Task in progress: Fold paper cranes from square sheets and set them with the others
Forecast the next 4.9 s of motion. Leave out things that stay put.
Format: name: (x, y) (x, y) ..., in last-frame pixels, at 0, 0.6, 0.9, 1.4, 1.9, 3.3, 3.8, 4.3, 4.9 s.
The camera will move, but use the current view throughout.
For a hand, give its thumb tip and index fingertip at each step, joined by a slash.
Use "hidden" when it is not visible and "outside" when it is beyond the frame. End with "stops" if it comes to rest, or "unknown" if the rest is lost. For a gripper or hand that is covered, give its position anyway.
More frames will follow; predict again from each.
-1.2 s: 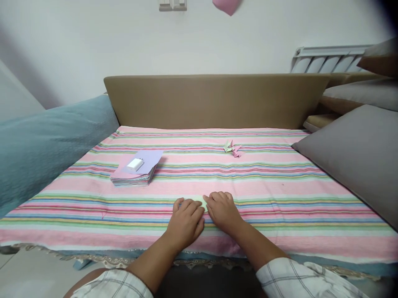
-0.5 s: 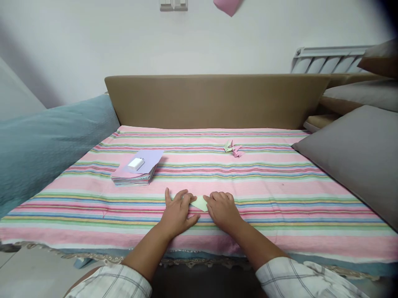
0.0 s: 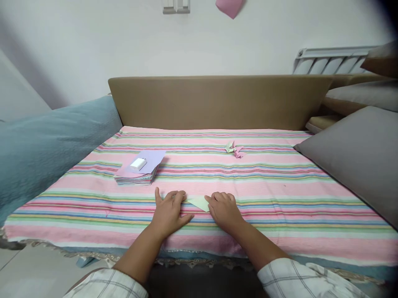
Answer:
light green origami paper: (203, 204) (207, 204) (210, 204) (212, 202) (212, 202) (202, 203) stops
left hand: (192, 212)/(188, 195) (213, 226)/(209, 199) (213, 225)/(209, 199) (213, 226)/(211, 210) (213, 227)/(211, 209) (200, 230)/(197, 205) (187, 204)/(182, 194) (203, 211)/(208, 191) (205, 214)/(207, 201)
right hand: (211, 205)/(205, 197) (211, 204)/(209, 199) (220, 206)/(218, 203) (227, 208)/(226, 204) (222, 215)/(220, 207) (209, 221)/(204, 206) stops

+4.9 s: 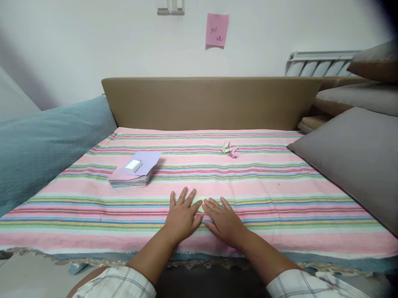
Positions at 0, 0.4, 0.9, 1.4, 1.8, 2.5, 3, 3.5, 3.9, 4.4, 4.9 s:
left hand: (201, 215)/(203, 202) (202, 215)/(206, 199) (199, 221)/(205, 214) (198, 220)/(204, 214) (198, 221)/(204, 214) (198, 222)/(204, 214) (187, 217)/(184, 210) (200, 211)/(201, 210) (200, 209)/(201, 211) (200, 208)/(200, 210) (199, 206)/(197, 209)
right hand: (205, 222)/(201, 206) (205, 223)/(201, 206) (206, 223)/(201, 206) (211, 221)/(204, 211) (217, 212)/(212, 211) (208, 214)/(201, 210) (207, 213)/(202, 211) (207, 209)/(204, 209) (206, 210)/(205, 208) (207, 207)/(208, 209) (206, 206)/(207, 208)

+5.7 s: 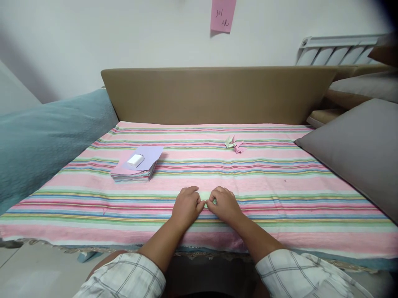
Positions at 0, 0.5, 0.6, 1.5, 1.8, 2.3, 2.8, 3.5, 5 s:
light green origami paper: (205, 197) (205, 198) (206, 198) (208, 199) (207, 198) (206, 199) (206, 198) (211, 202) (207, 200)
left hand: (202, 202)/(199, 205) (200, 202)/(207, 201) (200, 202)/(207, 201) (201, 202)/(207, 201) (203, 204)/(211, 203) (194, 208)/(202, 207) (207, 216)/(214, 210) (211, 217)/(213, 207) (201, 207)/(203, 208)
right hand: (209, 201)/(212, 203) (211, 200)/(211, 199) (213, 200)/(210, 199) (216, 203)/(211, 206) (217, 203)/(212, 205) (218, 204)/(212, 205) (220, 205)/(212, 206) (220, 195)/(216, 198) (211, 208)/(211, 207)

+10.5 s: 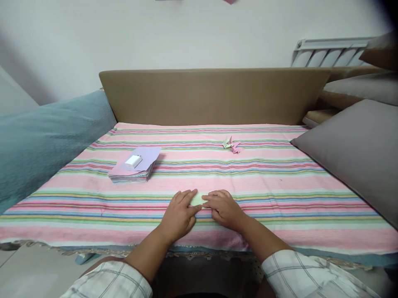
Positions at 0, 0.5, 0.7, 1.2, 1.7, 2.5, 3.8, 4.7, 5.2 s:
light green origami paper: (200, 200) (200, 201) (201, 202) (201, 202) (201, 199) (205, 200) (208, 198) stops
left hand: (191, 215)/(203, 207) (196, 210)/(195, 211) (196, 206)/(199, 204) (194, 199)/(196, 201) (197, 202)/(197, 204) (201, 208)/(206, 206) (209, 221)/(211, 203) (205, 210)/(209, 204) (207, 203)/(206, 204)
right hand: (215, 210)/(202, 208) (215, 209)/(205, 208) (215, 209)/(205, 208) (205, 210)/(204, 203) (204, 209)/(202, 200) (208, 201)/(207, 199) (210, 189)/(210, 197) (216, 203)/(210, 203) (211, 203)/(211, 204)

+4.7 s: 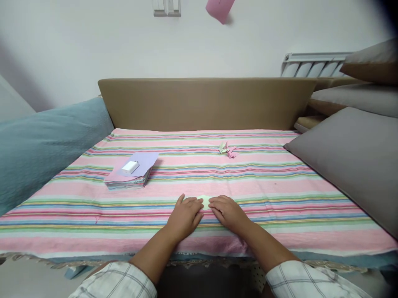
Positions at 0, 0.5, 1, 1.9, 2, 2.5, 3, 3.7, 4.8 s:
left hand: (202, 215)/(205, 209) (204, 208)/(202, 209) (201, 205)/(199, 206) (201, 205)/(198, 208) (201, 205)/(198, 207) (199, 204)/(199, 202) (200, 205)/(198, 203) (200, 204)/(198, 202) (187, 205)/(199, 202)

